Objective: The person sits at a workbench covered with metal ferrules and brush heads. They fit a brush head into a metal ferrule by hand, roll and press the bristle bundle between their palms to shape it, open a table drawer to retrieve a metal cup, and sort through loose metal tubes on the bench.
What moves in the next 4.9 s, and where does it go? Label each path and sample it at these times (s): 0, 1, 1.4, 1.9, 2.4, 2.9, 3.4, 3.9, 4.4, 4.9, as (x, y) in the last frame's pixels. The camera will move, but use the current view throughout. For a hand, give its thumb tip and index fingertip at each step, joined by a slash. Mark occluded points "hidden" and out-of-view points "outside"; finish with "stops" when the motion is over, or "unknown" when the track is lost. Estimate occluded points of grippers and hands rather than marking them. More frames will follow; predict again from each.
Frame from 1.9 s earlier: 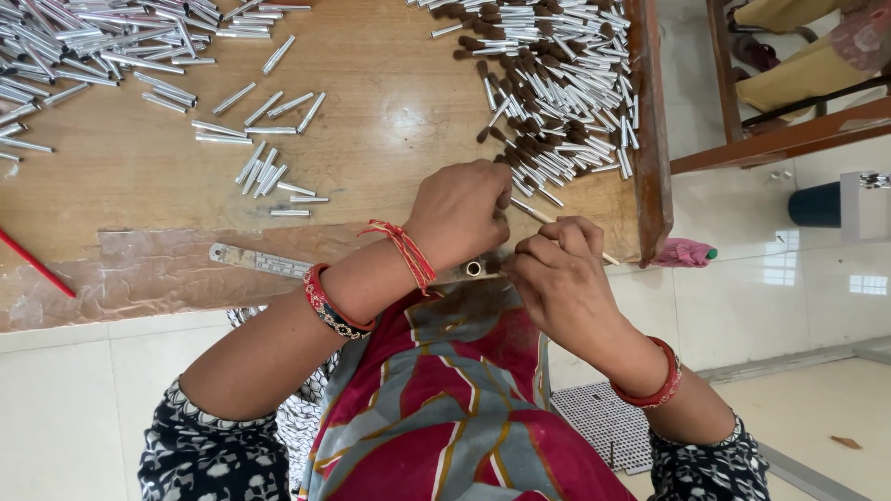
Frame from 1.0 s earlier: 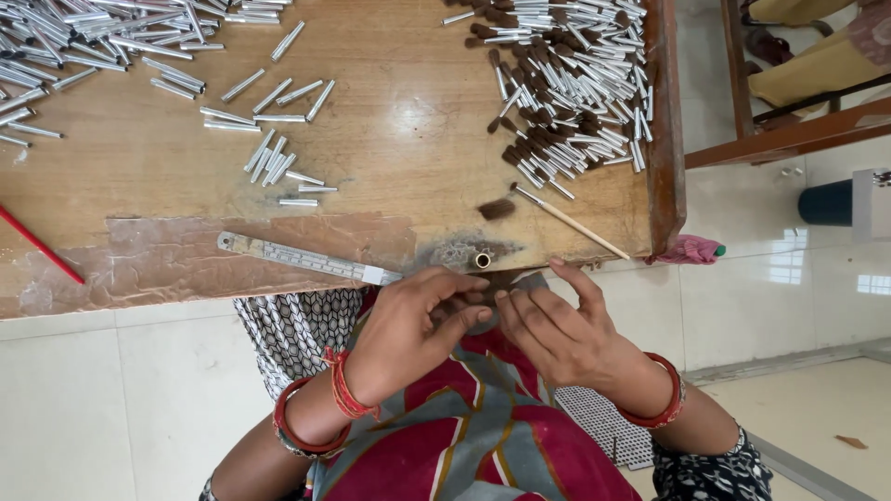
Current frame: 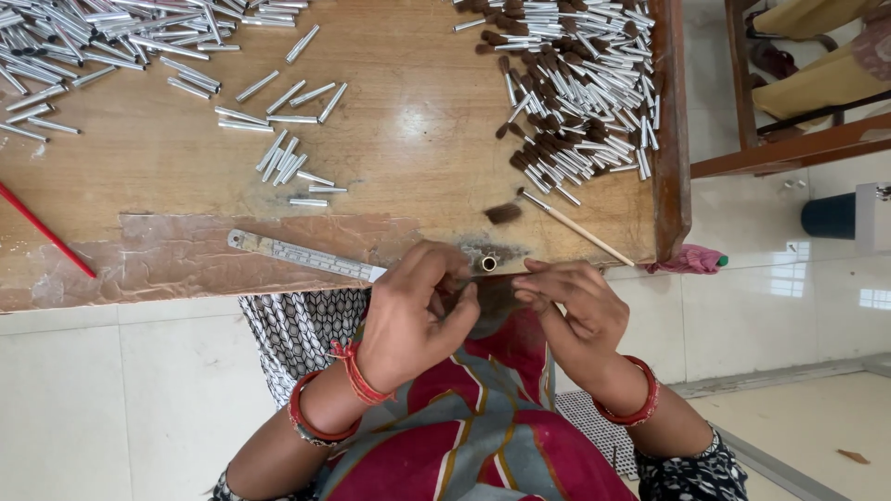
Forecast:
brown bristle bundle: (457, 288) (484, 288) (482, 276) hidden hidden hidden hidden hidden (483, 262) (464, 288)
left hand: (470, 290)/(463, 268) (485, 288)/(485, 226) (482, 286)/(484, 220) (456, 269)/(453, 234) (461, 276)/(456, 248) (469, 278)/(465, 240) (470, 274)/(462, 252) (462, 266)/(458, 247) (449, 269)/(447, 248) (469, 293)/(455, 270)
right hand: (528, 291)/(523, 277) (503, 302)/(503, 261) (501, 293)/(504, 249) (489, 279)/(492, 254) (479, 277)/(479, 253) (483, 279)/(485, 254) (484, 280)/(480, 253) (489, 288)/(481, 255) (478, 279)/(476, 256) (499, 277)/(492, 266)

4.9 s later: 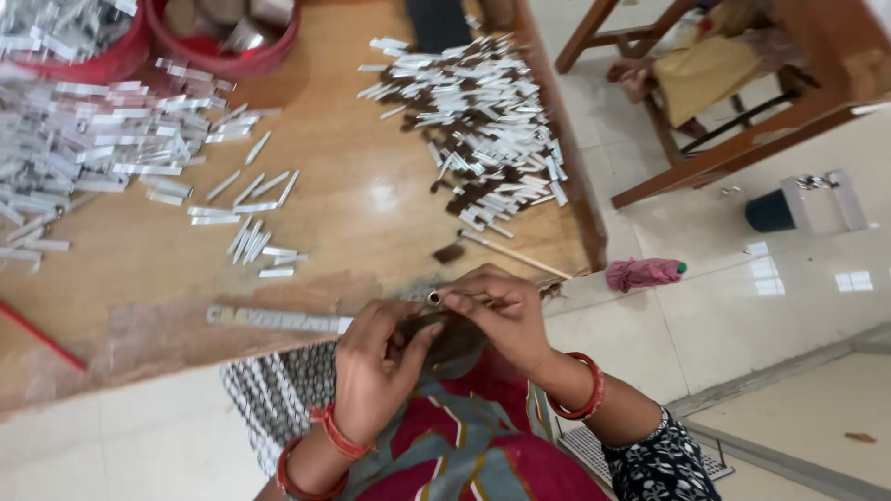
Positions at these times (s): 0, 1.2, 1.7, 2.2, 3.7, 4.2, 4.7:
silver metal ferrule: (277, 271) (277, 271) (277, 271) hidden (437, 339) stops
brown bristle bundle: (425, 321) (441, 346) (430, 350) hidden (438, 339) stops
left hand: (428, 324)/(414, 306) (424, 344)/(422, 345) (426, 354)/(430, 356) (276, 281)/(268, 277) (419, 334)/(412, 332) stops
right hand: (454, 306)/(446, 298) (459, 360)/(448, 325) (447, 358)/(431, 345) (456, 345)/(444, 333) (447, 347)/(438, 328) (450, 352)/(434, 329) (454, 350)/(443, 327)

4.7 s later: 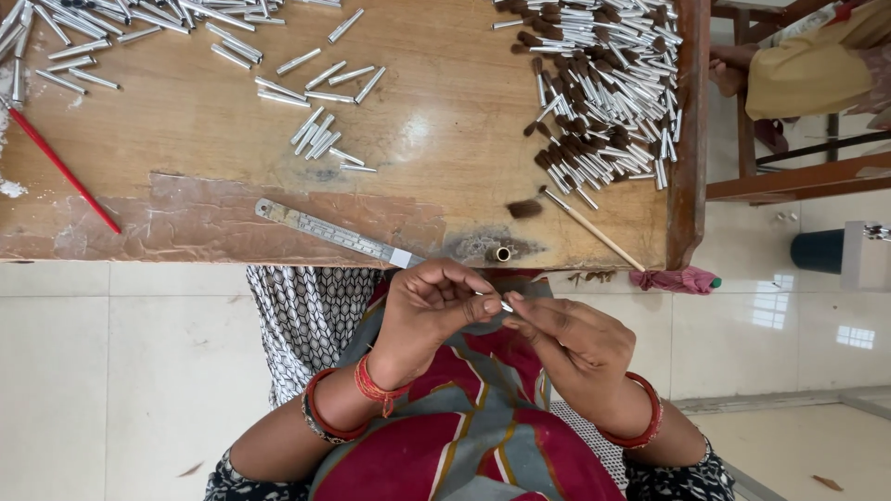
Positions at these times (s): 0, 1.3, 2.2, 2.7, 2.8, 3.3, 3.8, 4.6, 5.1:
wooden-handled brush stick: (592, 228) (592, 228) (531, 279) (556, 262) (582, 233) (602, 230) stops
silver metal ferrule: (503, 305) (496, 290) (479, 249) (478, 232) (479, 229) (507, 271) (512, 276) (494, 295) (454, 284)
left hand: (486, 300)/(477, 287) (490, 302)/(490, 279) (474, 251)/(478, 241) (478, 250)/(473, 234) (474, 250)/(476, 228) (501, 283)/(500, 266) (505, 298)/(508, 280) (483, 314)/(472, 290) (377, 284)/(395, 249)
right hand: (520, 322)/(519, 295) (509, 304)/(514, 284) (546, 292)/(542, 276) (565, 273)/(564, 256) (594, 251)/(592, 230) (514, 281)/(515, 264) (525, 278)/(526, 274) (502, 306)/(505, 292) (467, 297)/(462, 274)

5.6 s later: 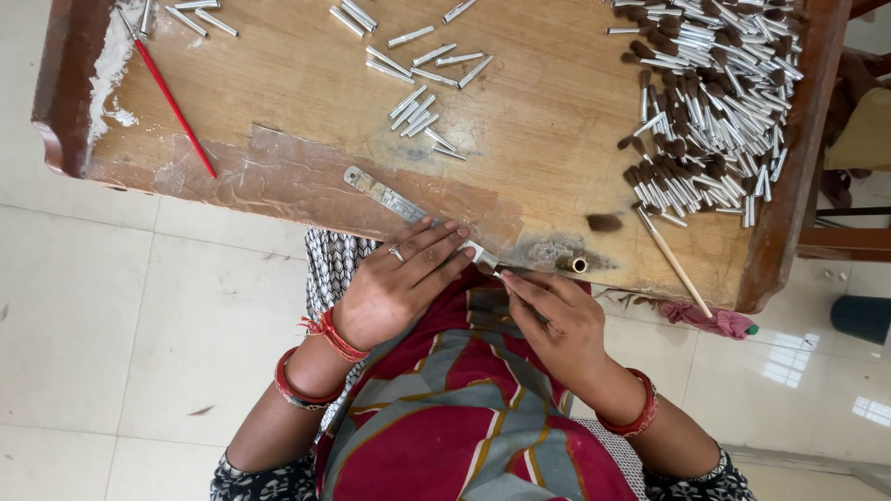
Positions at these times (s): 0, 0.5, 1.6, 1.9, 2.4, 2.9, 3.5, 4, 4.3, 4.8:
silver metal ferrule: (503, 276) (504, 290) (536, 307) hidden hidden hidden hidden hidden hidden hidden
pile of brush heads: (710, 109) (710, 109) (710, 109) (710, 109) (710, 109) (727, 108) (710, 68) (738, 76) (765, 73) (721, 67)
left hand: (444, 276)/(468, 248) (488, 301)/(477, 266) (538, 330)/(536, 317) (530, 274)/(535, 247) (533, 224)/(542, 210) (622, 179)/(630, 157) (658, 148)/(657, 131) (649, 139)/(652, 122) (639, 116)/(634, 100) (440, 170)/(430, 155)
right hand: (512, 293)/(507, 272) (515, 306)/(520, 290) (546, 308)/(546, 303) (685, 209)/(690, 193) (630, 252)/(633, 227) (681, 230)/(700, 209) (690, 170)/(713, 147) (712, 200)/(721, 179) (665, 169)/(666, 154) (657, 144)/(672, 125)

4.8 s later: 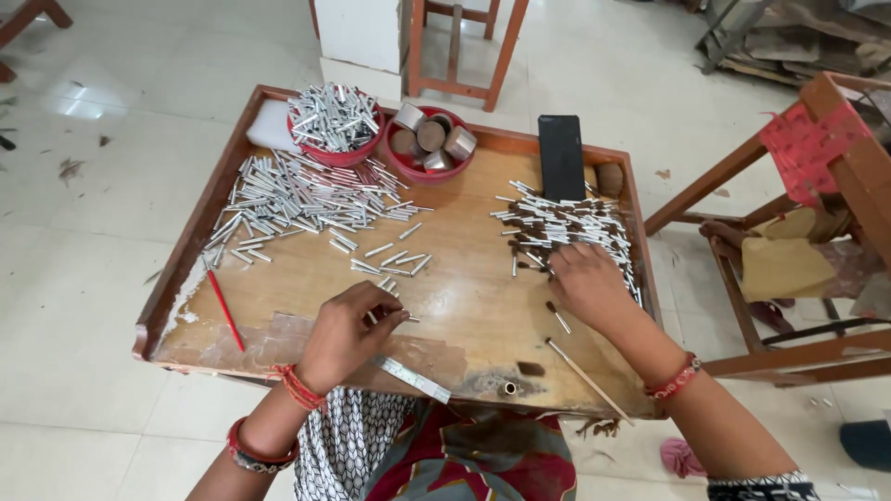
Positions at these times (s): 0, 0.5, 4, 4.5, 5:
left hand: (404, 319)/(397, 311) (378, 329)/(372, 327) unknown
right hand: (555, 283)/(559, 270) (485, 186)/(491, 166) (555, 369)/(547, 363) (556, 363)/(551, 357) (584, 378)/(581, 372)

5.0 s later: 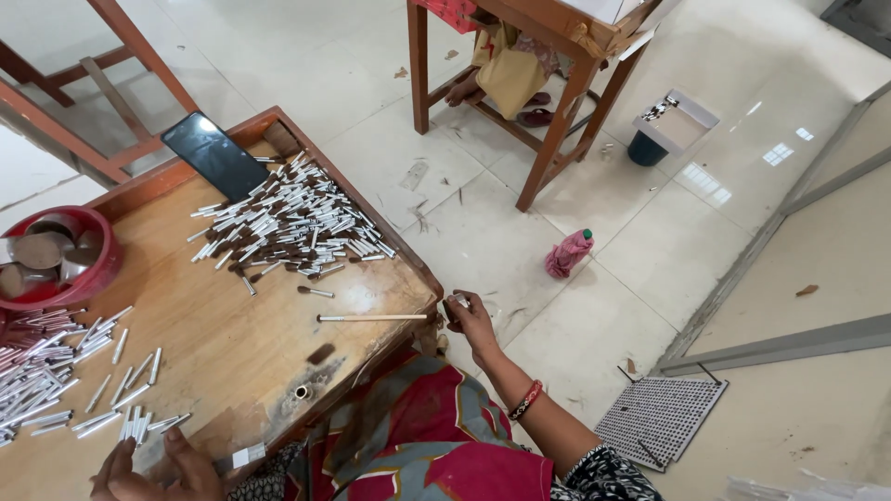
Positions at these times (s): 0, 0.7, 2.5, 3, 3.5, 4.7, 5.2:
metal cup of bristles: (455, 306) (496, 331) (473, 259) (403, 231) (406, 221) (476, 208) (461, 214)
right hand: (452, 298)/(453, 292) (495, 317)/(498, 313) (463, 261)/(479, 232) (394, 239)/(406, 198) (398, 229)/(406, 194) (475, 213)/(483, 220) (449, 213)/(467, 192)

